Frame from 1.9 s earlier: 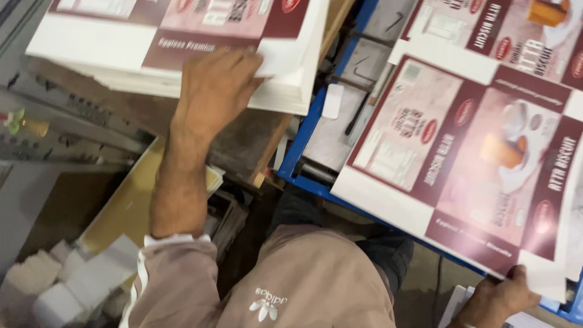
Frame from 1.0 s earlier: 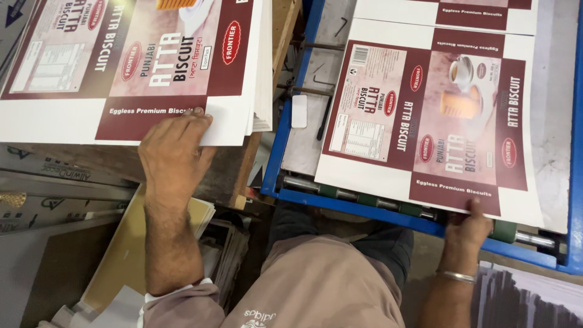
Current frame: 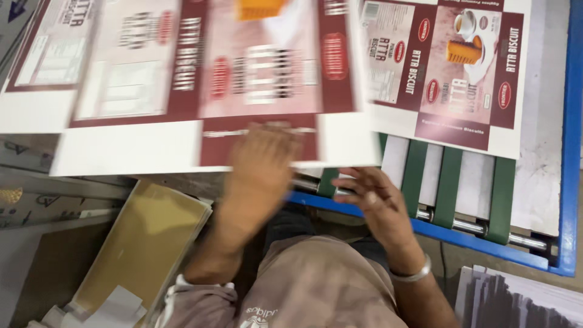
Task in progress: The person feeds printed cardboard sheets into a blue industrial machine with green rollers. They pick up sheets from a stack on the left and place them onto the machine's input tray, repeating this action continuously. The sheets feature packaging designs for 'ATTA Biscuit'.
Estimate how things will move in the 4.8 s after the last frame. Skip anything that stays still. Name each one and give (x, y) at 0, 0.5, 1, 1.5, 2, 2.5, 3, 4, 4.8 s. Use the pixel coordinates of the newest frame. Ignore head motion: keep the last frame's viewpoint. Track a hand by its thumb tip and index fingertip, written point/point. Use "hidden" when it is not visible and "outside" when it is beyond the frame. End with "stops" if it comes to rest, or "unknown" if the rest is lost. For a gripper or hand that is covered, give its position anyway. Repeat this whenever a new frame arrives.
printed ATTA Biscuit sheet: (219, 64) (395, 93) (436, 148) (420, 154) (430, 115) (430, 95) hidden hidden hidden
printed ATTA Biscuit sheet: (46, 50) (46, 50) (138, 60) (138, 57) (132, 57) (128, 80) (347, 107) (459, 129) (459, 108)
left hand: (284, 164)/(290, 137) (256, 154)/(244, 121) (219, 135)/(221, 112) (224, 130)/(210, 112) (229, 136)/(207, 108) (192, 107)/(193, 97) outside/(313, 297) (236, 194)/(229, 152) (233, 135)/(222, 98)
right hand: (372, 197)/(359, 170) (480, 182)/(487, 169) (501, 233)/(509, 228) (489, 247)/(495, 239) (459, 204)/(458, 196) (412, 197)/(401, 183) (475, 186)/(480, 168) (517, 235)/(510, 221) (510, 178)/(512, 173)

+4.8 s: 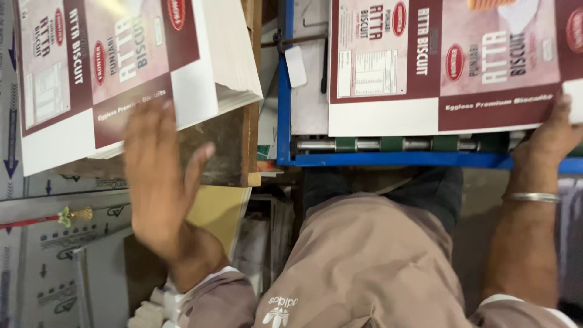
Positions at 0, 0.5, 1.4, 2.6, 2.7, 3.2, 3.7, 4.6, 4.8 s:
printed ATTA Biscuit sheet: (451, 41) outside outside outside outside outside hidden hidden hidden
printed ATTA Biscuit sheet: (109, 64) (97, 79) (334, 37) (418, 65) (414, 60) outside stops
printed ATTA Biscuit sheet: hidden hidden (34, 112) (75, 76) (78, 76) (67, 96) (55, 97) (455, 43) (453, 65)
left hand: (203, 140)/(174, 106) (185, 148)/(175, 127) (257, 186)/(232, 148) (180, 134)/(168, 118) (174, 134)/(167, 120) (154, 147)/(146, 117) (161, 135)/(142, 107) (188, 121)/(179, 101) (182, 125)/(166, 101)
right hand: (566, 93)/(569, 85) (511, 129)/(502, 125) (478, 92)/(488, 71) (547, 144)/(559, 147) (537, 132)/(542, 124) (477, 147)/(467, 142) (400, 138)/(388, 122) (565, 118)/(582, 109) (561, 145)/(579, 142)

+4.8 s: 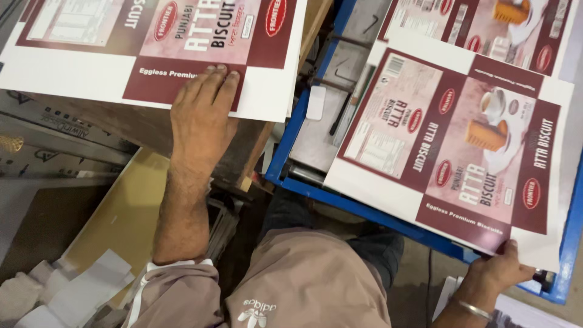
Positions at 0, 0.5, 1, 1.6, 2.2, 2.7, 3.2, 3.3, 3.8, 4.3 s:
printed ATTA Biscuit sheet: (451, 146) (439, 157) (453, 127) (485, 52) (485, 52) (485, 52) (485, 52) (485, 52) hidden hidden
printed ATTA Biscuit sheet: (155, 32) (167, 25) (156, 39) (284, 73) (455, 130) (451, 155) (446, 170) (451, 163) (455, 128) (487, 42)
printed ATTA Biscuit sheet: hidden hidden hidden hidden (178, 56) (163, 34) (173, 15) (171, 14) (178, 9) (224, 33)
left hand: (231, 101)/(232, 73) (237, 99)/(228, 79) (227, 112)/(232, 77) (372, 191)/(381, 149) (266, 97)/(250, 58) (248, 93)/(242, 68) (251, 86)/(233, 68) (248, 87)/(233, 67) (248, 91)/(227, 68) (276, 115)/(285, 85)
right hand: (513, 241)/(526, 243) (505, 260)/(514, 258) (464, 220)/(457, 212) (409, 179)/(402, 150) (535, 226)/(549, 225) (511, 255)/(521, 251) (507, 272)/(520, 261) (510, 264)/(524, 258) (482, 232)/(481, 228) (422, 198)/(415, 178)

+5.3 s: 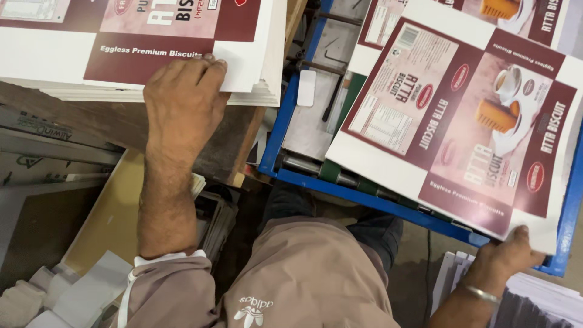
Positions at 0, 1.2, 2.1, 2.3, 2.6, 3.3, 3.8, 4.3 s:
printed ATTA Biscuit sheet: (455, 123) (442, 125) (484, 15) (484, 15) (484, 15) (484, 15) (484, 15) hidden
printed ATTA Biscuit sheet: (128, 23) (131, 13) (264, 62) (333, 68) (442, 92) (432, 159) (442, 143) (444, 109)
printed ATTA Biscuit sheet: hidden hidden (12, 49) (12, 49) (12, 49) (131, 21) (128, 14) (128, 22)
left hand: (225, 85)/(224, 63) (237, 98)/(210, 68) (365, 192)/(370, 144) (307, 179)/(301, 133) (231, 90)/(219, 55) (205, 90)/(202, 70) (207, 90)/(196, 78) (209, 89)/(195, 77)
right hand: (523, 229)/(540, 228) (464, 215)/(463, 211) (400, 161)/(395, 137) (455, 160)/(461, 140) (518, 194)/(532, 189) (498, 264)/(510, 255) (512, 251)/(521, 242) (491, 207)/(486, 203)

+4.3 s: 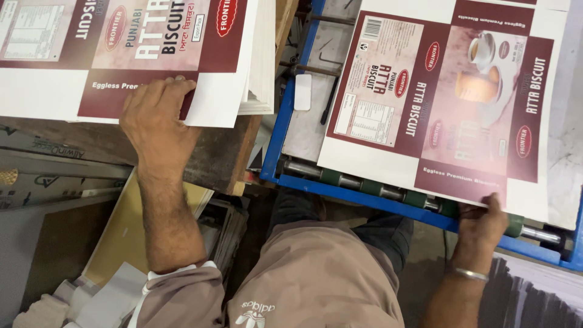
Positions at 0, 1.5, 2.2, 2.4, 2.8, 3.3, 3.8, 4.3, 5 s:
printed ATTA Biscuit sheet: (439, 100) hidden (463, 14) (463, 14) (463, 14) hidden hidden hidden hidden
printed ATTA Biscuit sheet: (118, 36) (442, 91) (428, 144) (434, 133) (435, 101) (447, 63) stops
printed ATTA Biscuit sheet: hidden (111, 41) (116, 32) (118, 33) (109, 37) (109, 31) (188, 52) (370, 80) (432, 145)
printed ATTA Biscuit sheet: hidden hidden hidden hidden hidden hidden outside outside (117, 39)
left hand: (202, 96)/(188, 86) (212, 91)/(208, 71) (206, 97)/(196, 75) (211, 100)/(196, 76) (214, 100)/(198, 73) (205, 88)/(194, 65) (299, 140)/(302, 104) (260, 145)/(244, 104) (206, 92)/(200, 72)
right hand: (495, 196)/(489, 192) (524, 185)/(540, 179) (504, 251)/(516, 241) (513, 236)/(523, 230) (476, 194)/(473, 189) (429, 194)/(422, 186) (384, 170)/(374, 146) (482, 162)/(495, 147) (514, 243)/(527, 238)

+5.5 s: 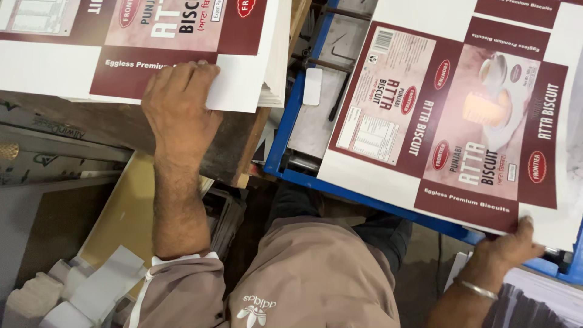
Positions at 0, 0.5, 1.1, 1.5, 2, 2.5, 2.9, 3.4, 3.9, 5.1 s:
printed ATTA Biscuit sheet: (451, 118) (491, 7) (491, 7) (491, 7) (491, 7) (491, 7) (491, 7) hidden hidden hidden
printed ATTA Biscuit sheet: (132, 27) (127, 28) (252, 72) (411, 71) (458, 121) (442, 146) (452, 114) (454, 78) stops
printed ATTA Biscuit sheet: hidden hidden (42, 34) (42, 34) (127, 24) (134, 15) (126, 19) (104, 9) (285, 59) (439, 151)
printed ATTA Biscuit sheet: hidden hidden hidden hidden hidden hidden hidden (184, 28) (184, 28) (137, 16)
left hand: (212, 90)/(212, 70) (213, 98)/(212, 70) (366, 192)/(373, 146) (275, 131)/(257, 80) (226, 81)/(214, 54) (224, 91)/(210, 64) (234, 99)/(215, 64) (149, 45)/(151, 26) (357, 200)/(359, 145) (241, 100)/(221, 71)
right hand: (527, 219)/(532, 222) (442, 195)/(435, 187) (390, 167)/(385, 143) (499, 174)/(511, 160) (519, 219)/(532, 212) (510, 255)/(528, 242) (517, 208)/(522, 202) (428, 190)/(419, 182) (412, 154)/(415, 137) (501, 254)/(511, 244)

